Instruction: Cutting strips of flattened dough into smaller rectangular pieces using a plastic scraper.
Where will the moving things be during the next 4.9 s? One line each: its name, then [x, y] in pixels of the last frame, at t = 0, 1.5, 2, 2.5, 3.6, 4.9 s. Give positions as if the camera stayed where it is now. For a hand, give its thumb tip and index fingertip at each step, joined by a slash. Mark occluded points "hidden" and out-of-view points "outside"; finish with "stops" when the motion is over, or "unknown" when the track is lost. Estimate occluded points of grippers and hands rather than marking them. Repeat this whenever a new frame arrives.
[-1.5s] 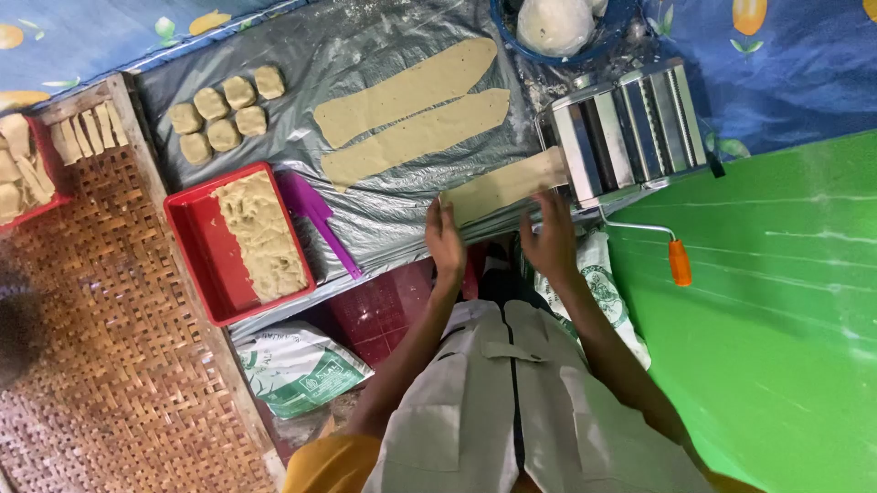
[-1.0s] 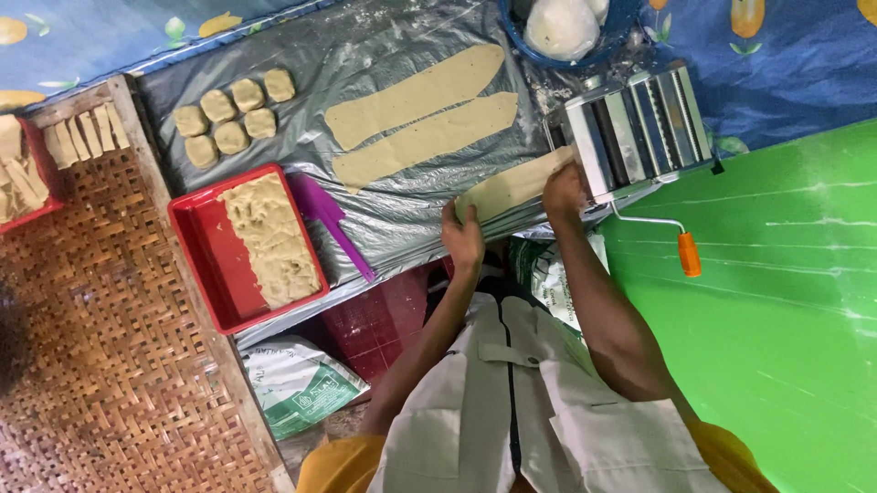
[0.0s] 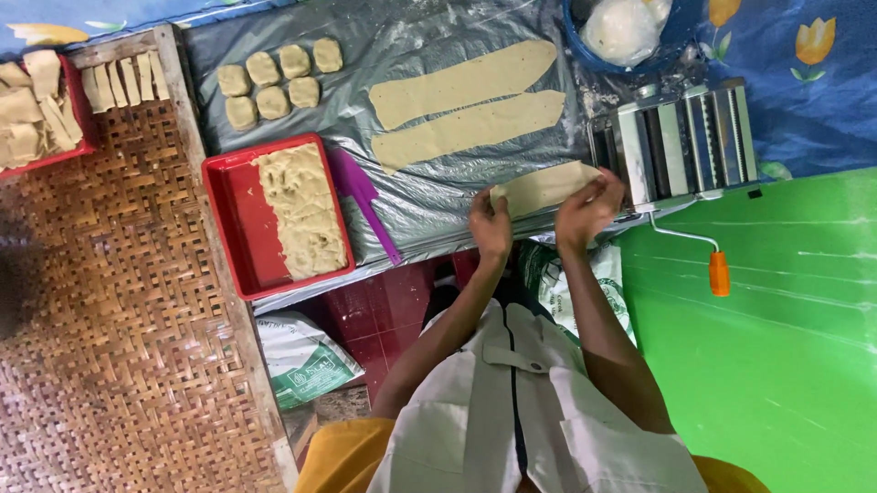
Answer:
flattened dough strip: [545, 188] [485, 170] stops
left hand: [504, 199]/[498, 187] [411, 182]/[399, 168] [459, 197]/[461, 169] [502, 200]/[477, 159] [473, 201]/[427, 168] [462, 209]/[421, 181]
right hand: [600, 178]/[597, 171] [573, 142]/[568, 132] [582, 140]/[578, 138] [514, 162]/[534, 130] [528, 161]/[558, 127] [528, 161]/[552, 129]

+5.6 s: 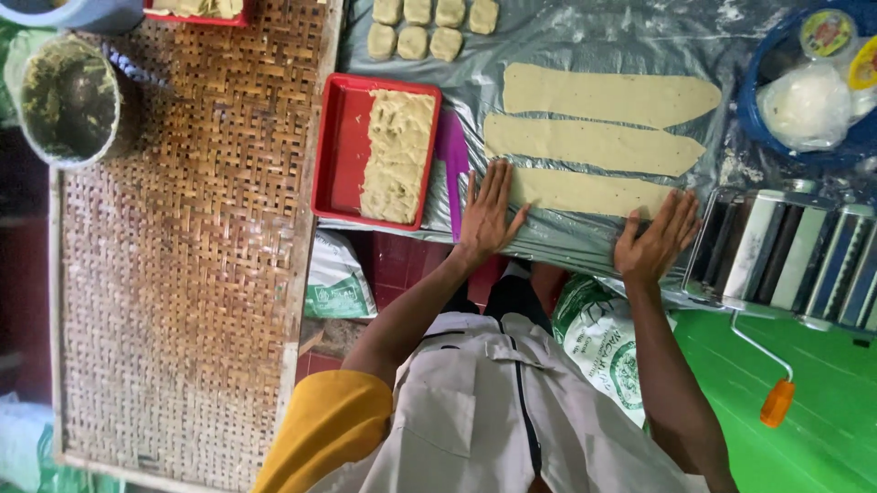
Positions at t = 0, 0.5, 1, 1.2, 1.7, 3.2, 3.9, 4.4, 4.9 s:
purple plastic scraper: [454, 166] [454, 166] [461, 181] [493, 197] [508, 192] [495, 245] [500, 237] [487, 228] [511, 214]
left hand: [530, 206]/[511, 165] [449, 210]/[451, 196] [421, 238]/[426, 227] [440, 232]/[443, 219] [485, 193]/[491, 173] [489, 192]/[496, 173] [371, 195]/[368, 187] [339, 213]/[340, 208] [343, 196]/[347, 187]
right hand: [634, 210]/[675, 190] [479, 221]/[482, 208] [460, 219]/[471, 207] [485, 232]/[491, 231] [506, 222]/[508, 223] [492, 286]/[495, 291] [507, 267]/[498, 279] [493, 261]/[486, 272] [504, 243]/[502, 251]

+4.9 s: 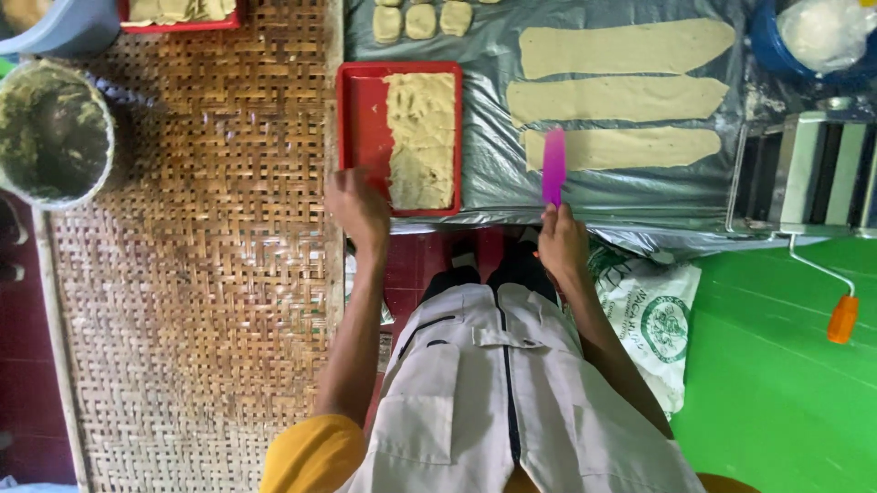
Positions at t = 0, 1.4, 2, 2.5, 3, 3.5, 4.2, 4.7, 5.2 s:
purple plastic scraper: [552, 178] [557, 190] [544, 172] [550, 176] [565, 154] [548, 156] [542, 153] [547, 154] [545, 161]
left hand: [366, 185]/[370, 175] [512, 159]/[508, 155] [353, 196]/[347, 189] [354, 202]/[361, 192] [502, 174]/[507, 162] [535, 163]/[540, 136] [540, 166]/[542, 134] [536, 167]/[543, 138] [521, 163]/[529, 139]
right hand: [545, 209]/[541, 219] [559, 221]/[548, 235] [547, 203]/[533, 216] [551, 209]/[537, 220] [556, 186]/[554, 188] [549, 186]/[548, 193] [533, 192]/[540, 196] [541, 189]/[542, 199] [541, 197]/[542, 205]

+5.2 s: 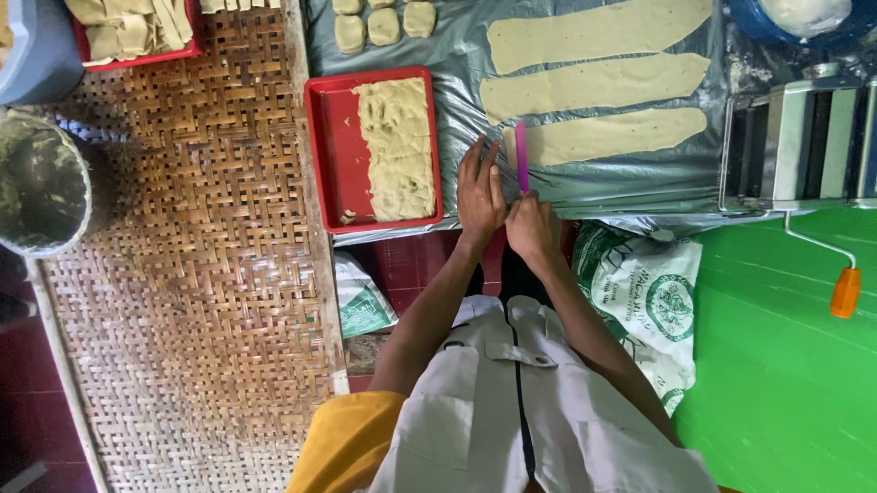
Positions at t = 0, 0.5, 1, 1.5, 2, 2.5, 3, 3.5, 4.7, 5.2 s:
purple plastic scraper: [522, 162] [522, 168] [537, 157] [532, 154] [530, 155] [532, 155] [535, 191] [553, 154] stops
left hand: [493, 169]/[499, 143] [493, 169]/[498, 144] [528, 180]/[522, 143] [529, 179]/[523, 146] [515, 175]/[512, 143] [515, 174]/[510, 144] [513, 173]/[510, 144] [546, 188]/[541, 144] [537, 182]/[537, 144] [532, 178]/[527, 143]
right hand: [521, 199]/[524, 205] [512, 212]/[512, 220] [538, 187]/[539, 200] [530, 186]/[532, 197] [526, 193]/[531, 199] [528, 191]/[528, 201] [529, 232]/[528, 243] [548, 187]/[551, 201] [541, 185]/[541, 199] [546, 195]/[545, 206]

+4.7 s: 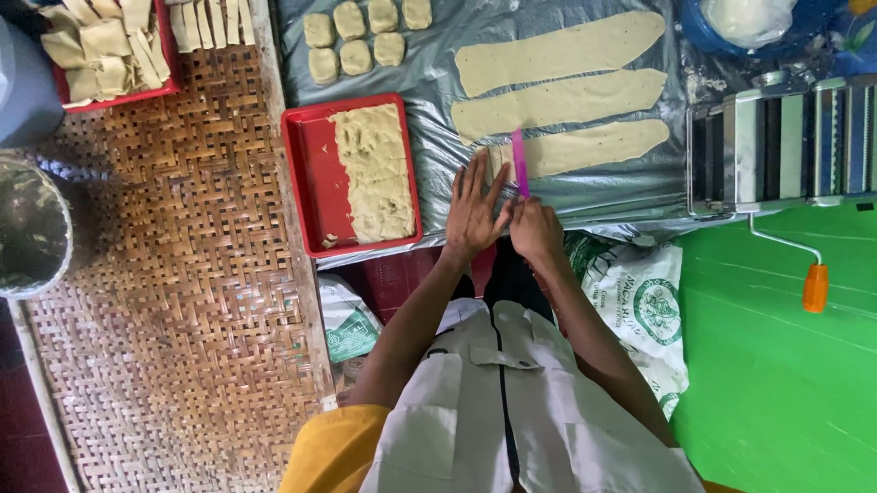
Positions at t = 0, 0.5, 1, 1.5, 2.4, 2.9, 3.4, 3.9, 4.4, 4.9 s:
purple plastic scraper: [521, 170] [525, 174] [532, 193] [528, 163] [536, 164] [535, 172] [536, 175] [555, 189] [545, 166] [542, 164]
left hand: [513, 200]/[510, 163] [507, 196]/[501, 163] [500, 190]/[499, 165] [512, 188]/[514, 159] [533, 190]/[531, 158] [527, 188]/[531, 159] [527, 188]/[530, 164] [530, 188]/[528, 156] [540, 192]/[541, 158] [540, 195]/[541, 159]
right hand: [517, 202]/[520, 215] [523, 211]/[524, 222] [529, 227]/[531, 240] [530, 196]/[531, 208] [535, 194]/[534, 209] [534, 207]/[530, 221] [534, 210]/[530, 224] [549, 222]/[546, 235] [547, 198]/[545, 208] [540, 199]/[542, 210]

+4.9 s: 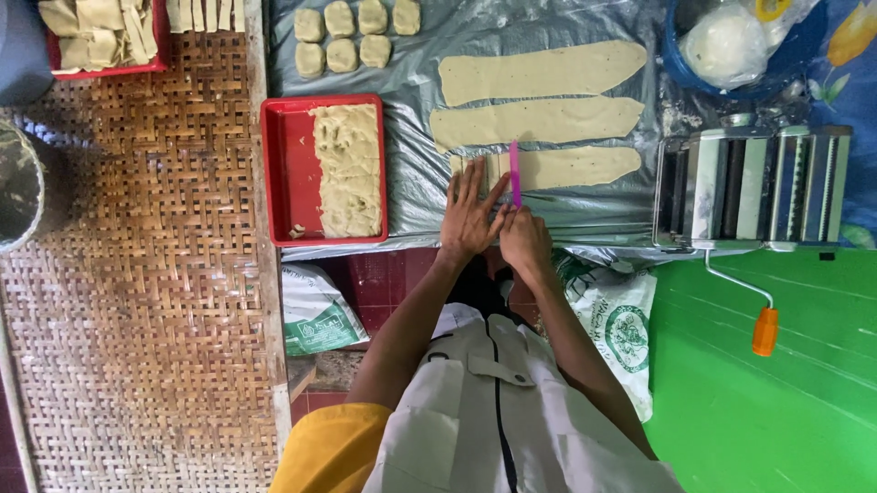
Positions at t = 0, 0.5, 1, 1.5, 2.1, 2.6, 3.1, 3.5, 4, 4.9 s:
purple plastic scraper: [515, 179] [515, 182] [516, 201] [517, 185] [533, 179] [534, 176] [524, 174] [525, 174] [522, 172] [524, 207]
left hand: [509, 209]/[512, 175] [509, 208]/[512, 174] [506, 205]/[510, 174] [504, 205]/[509, 176] [503, 205]/[506, 175] [522, 174]/[511, 145] [512, 202]/[517, 169] [516, 201]/[519, 170] [519, 202]/[518, 172] [512, 205]/[519, 172]
right hand: [509, 213]/[513, 224] [505, 217]/[510, 229] [511, 236]/[511, 242] [509, 220]/[511, 229] [531, 207]/[531, 219] [530, 205]/[530, 218] [524, 204]/[523, 218] [519, 204]/[518, 218] [517, 202]/[517, 219] [518, 238]/[515, 251]

